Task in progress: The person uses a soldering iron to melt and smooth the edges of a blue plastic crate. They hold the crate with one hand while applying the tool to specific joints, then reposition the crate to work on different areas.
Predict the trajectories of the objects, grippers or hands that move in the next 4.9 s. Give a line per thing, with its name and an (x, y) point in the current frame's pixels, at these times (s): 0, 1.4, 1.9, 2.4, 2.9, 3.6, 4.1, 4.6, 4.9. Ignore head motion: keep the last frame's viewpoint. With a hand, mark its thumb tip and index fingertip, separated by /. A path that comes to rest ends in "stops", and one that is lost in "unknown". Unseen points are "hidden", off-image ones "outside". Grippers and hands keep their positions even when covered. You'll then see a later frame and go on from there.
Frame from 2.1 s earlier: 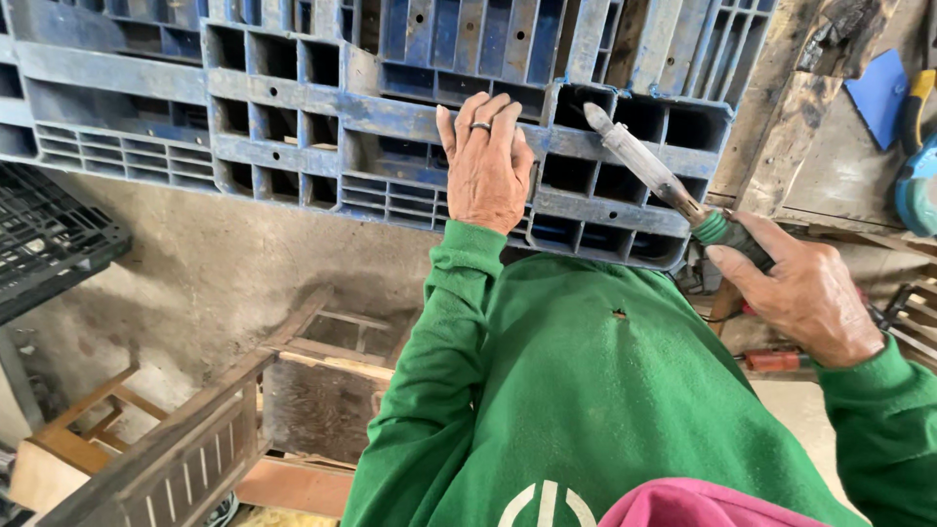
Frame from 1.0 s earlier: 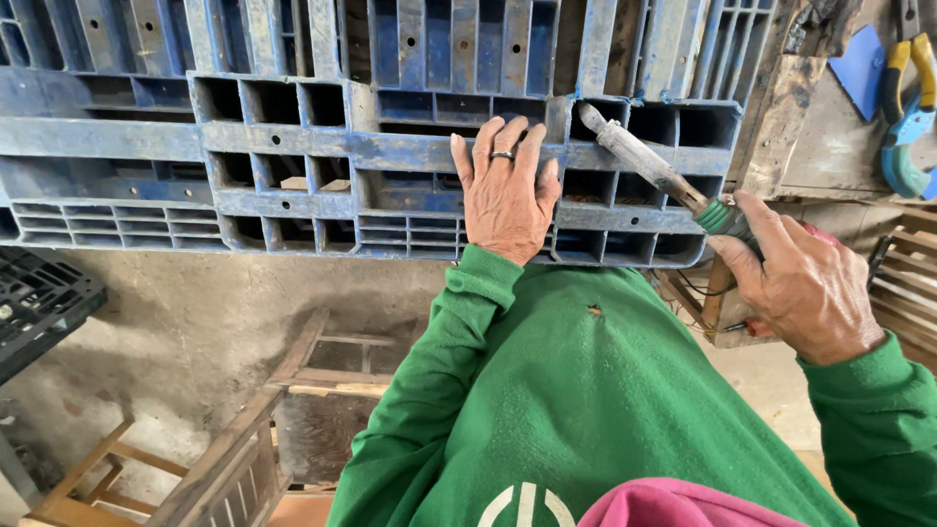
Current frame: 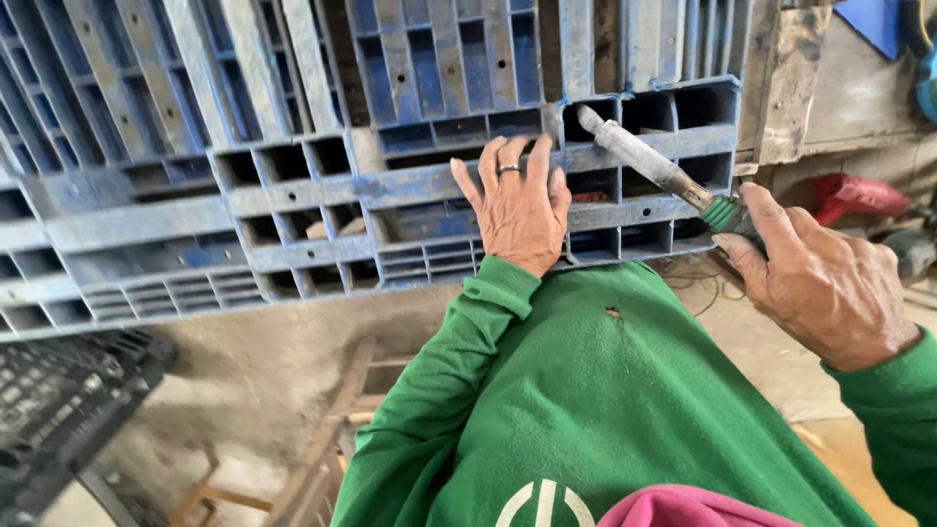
soldering iron with green and black handle: (710, 205) (700, 233) (717, 217) (741, 188) (756, 164) (758, 187) (736, 203) (723, 215) (723, 213)
left hand: (559, 178)/(544, 142) (565, 190)/(551, 143) (567, 194)/(549, 141) (585, 189)/(543, 138) (587, 191)/(543, 138) (585, 190)/(543, 142) (585, 192)/(546, 158) stops
right hand: (725, 247)/(756, 184) (714, 277)/(748, 228) (733, 260)/(765, 200) (768, 232)/(789, 160) (789, 209)/(798, 143) (798, 233)/(804, 173) (761, 244)/(784, 183) (744, 260)/(771, 200) (743, 259)/(769, 194)

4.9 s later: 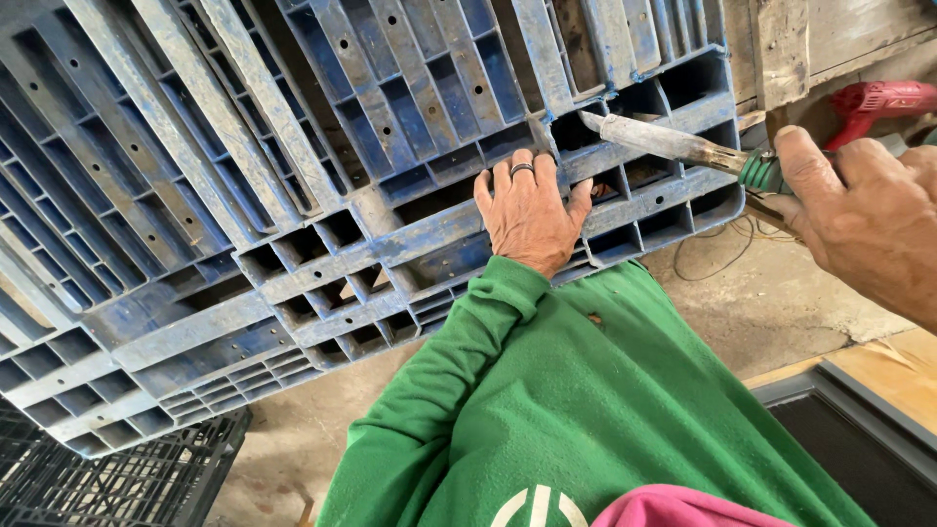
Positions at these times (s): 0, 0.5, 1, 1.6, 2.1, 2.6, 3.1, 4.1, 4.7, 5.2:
soldering iron with green and black handle: (744, 165) (748, 179) (747, 176) (753, 149) (759, 141) (768, 151) (742, 191) (724, 150) (715, 159) (722, 146)
left hand: (589, 186)/(546, 164) (589, 188)/(545, 167) (588, 190)/(544, 168) (585, 188)/(541, 170) (588, 186)/(543, 168) (590, 186)/(545, 168) (583, 185)/(539, 167) (525, 169)/(515, 184) stops
right hand: (778, 207)/(788, 135) (780, 229)/(797, 164) (775, 217)/(794, 151) (787, 183)/(791, 119) (811, 180)/(805, 123) (816, 187)/(819, 141) (778, 246)/(777, 209) (790, 176)/(778, 176) (780, 184)/(752, 177) (794, 162)/(781, 160)

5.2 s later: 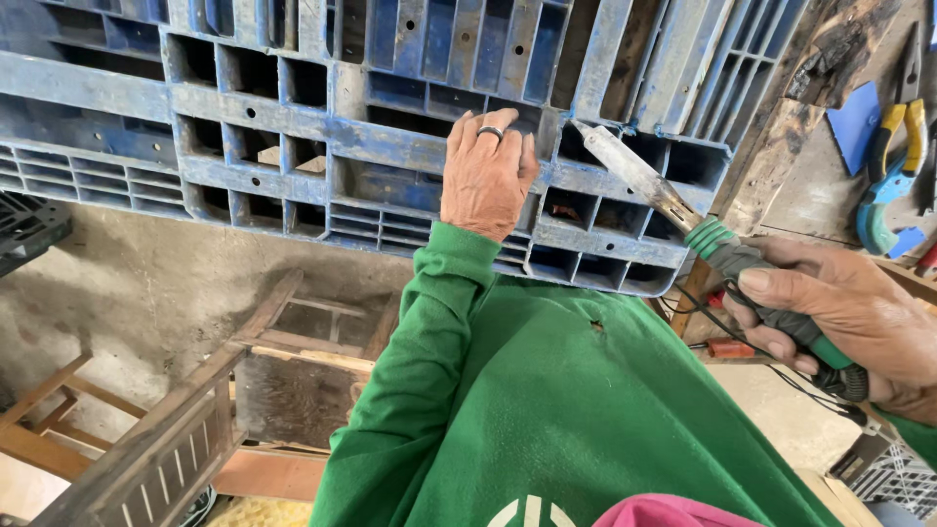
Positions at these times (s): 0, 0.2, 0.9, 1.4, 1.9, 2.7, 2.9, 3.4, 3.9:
soldering iron with green and black handle: (697, 228) (697, 233) (683, 251) (688, 247) (711, 257) (651, 256) (644, 260) stops
left hand: (529, 140)/(514, 151) (529, 140)/(515, 147) (531, 143)/(515, 151) (532, 140)/(517, 149) (532, 144)/(519, 147) (541, 176)/(533, 163) (595, 261)/(577, 267) (648, 307)/(648, 337) (646, 302)/(651, 327)
right hand: (745, 271)/(729, 268) (741, 276)/(722, 271) (729, 295)/(703, 306) (721, 298)/(702, 273) (737, 321)/(695, 298) (676, 303)/(654, 298) (671, 300)/(642, 300) (666, 307)/(640, 304) (664, 308)/(643, 303)

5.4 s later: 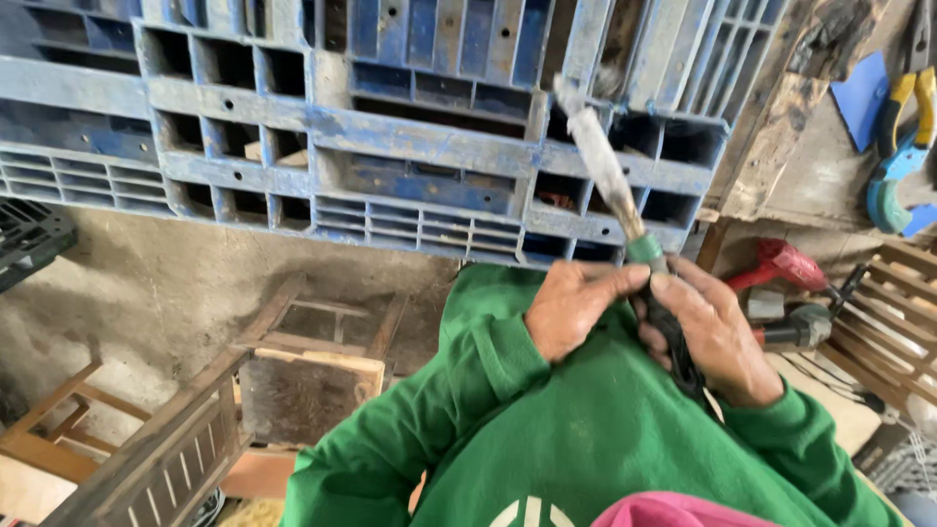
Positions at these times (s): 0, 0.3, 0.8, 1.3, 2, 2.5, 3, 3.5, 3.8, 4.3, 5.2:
soldering iron with green and black handle: (638, 237) (639, 221) (678, 252) (663, 219) (664, 213) (671, 213) (663, 202) (669, 208) (653, 207) (647, 207) (641, 224)
left hand: (639, 269)/(646, 298) (636, 273)/(643, 299) (680, 288)/(694, 309) (678, 254)/(697, 281) (674, 252)/(695, 286) (678, 249)/(701, 283) (672, 244)/(693, 282) (673, 249)/(688, 291) (660, 248)/(678, 284) (652, 250)/(669, 290) (644, 262)/(655, 292)
right hand: (661, 277)/(640, 277) (662, 277)/(643, 279) (687, 319)/(705, 247) (688, 301)/(703, 213) (682, 307)/(701, 219) (687, 307)/(708, 215) (675, 287)/(696, 202) (676, 295)/(704, 209) (668, 304)/(690, 215) (660, 302)/(684, 212) (651, 303)/(666, 223)

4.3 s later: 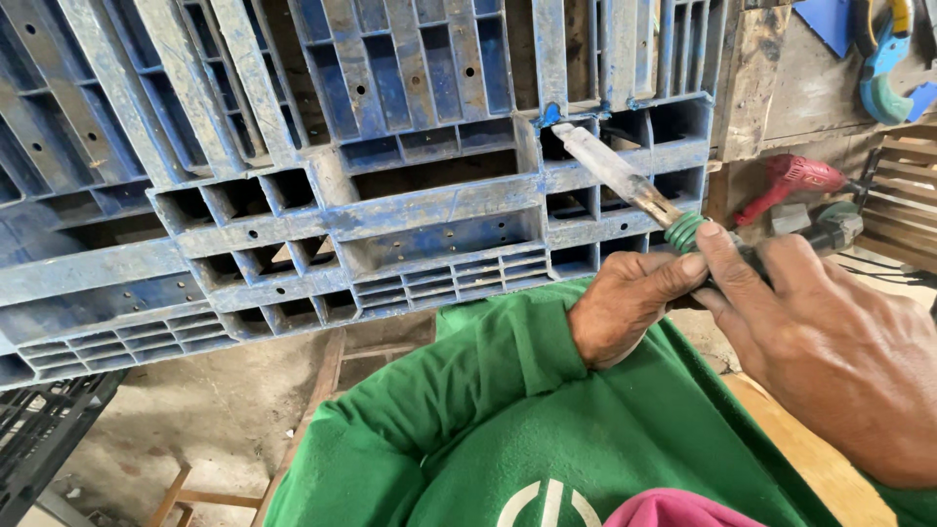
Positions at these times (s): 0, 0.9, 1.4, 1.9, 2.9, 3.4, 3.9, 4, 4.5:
soldering iron with green and black handle: (675, 224) (673, 238) (680, 245) (671, 241) (680, 240) (711, 210) (622, 243) (614, 255) (607, 243)
left hand: (692, 262)/(719, 292) (687, 273)/(705, 294) (691, 279)/(693, 298) (688, 269)/(687, 290) (697, 265)/(697, 280) (720, 243)/(760, 261) (657, 255)/(680, 262) (639, 268)/(654, 272) (594, 279)/(630, 286)
right hand: (720, 318)/(717, 226) (708, 316)/(700, 239) (728, 294)/(702, 251) (724, 279)/(692, 242) (727, 277)/(692, 242) (756, 297)/(758, 207) (828, 254)/(813, 194) (747, 198)/(753, 152) (684, 152)/(707, 108)

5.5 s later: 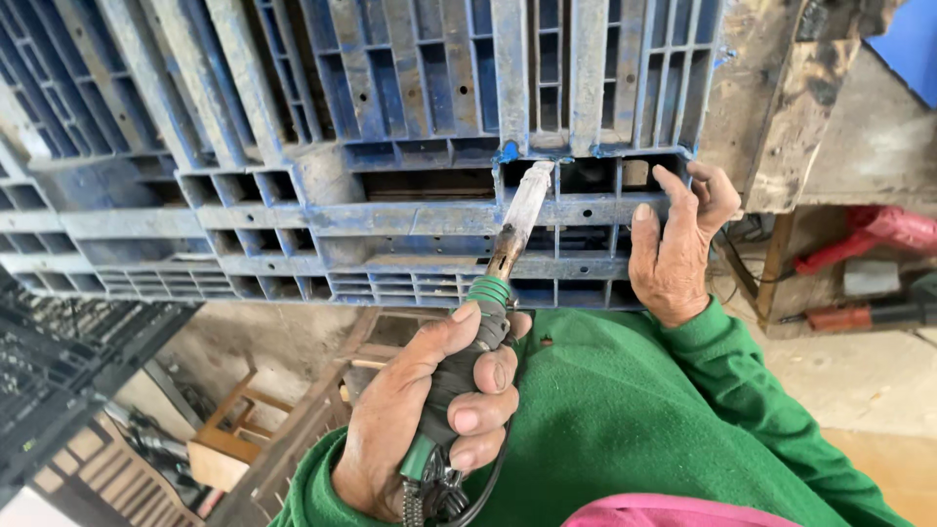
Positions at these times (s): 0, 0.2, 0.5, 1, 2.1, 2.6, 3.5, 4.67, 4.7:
soldering iron with green and black handle: (495, 278) (506, 279) (512, 277) (529, 286) (528, 278) (520, 272) (530, 273) stops
left hand: (458, 314)/(517, 331) (471, 313)/(533, 323) (483, 317)/(547, 316) (505, 324)/(565, 323) (503, 315)/(563, 317) (497, 310)/(557, 307) (516, 309)/(564, 310) (499, 318)/(558, 316) (498, 318)/(558, 317)
right hand: (647, 212)/(662, 173) (642, 205)/(651, 167) (642, 206)/(643, 174) (643, 203)/(638, 178) (640, 204)/(638, 183) stops

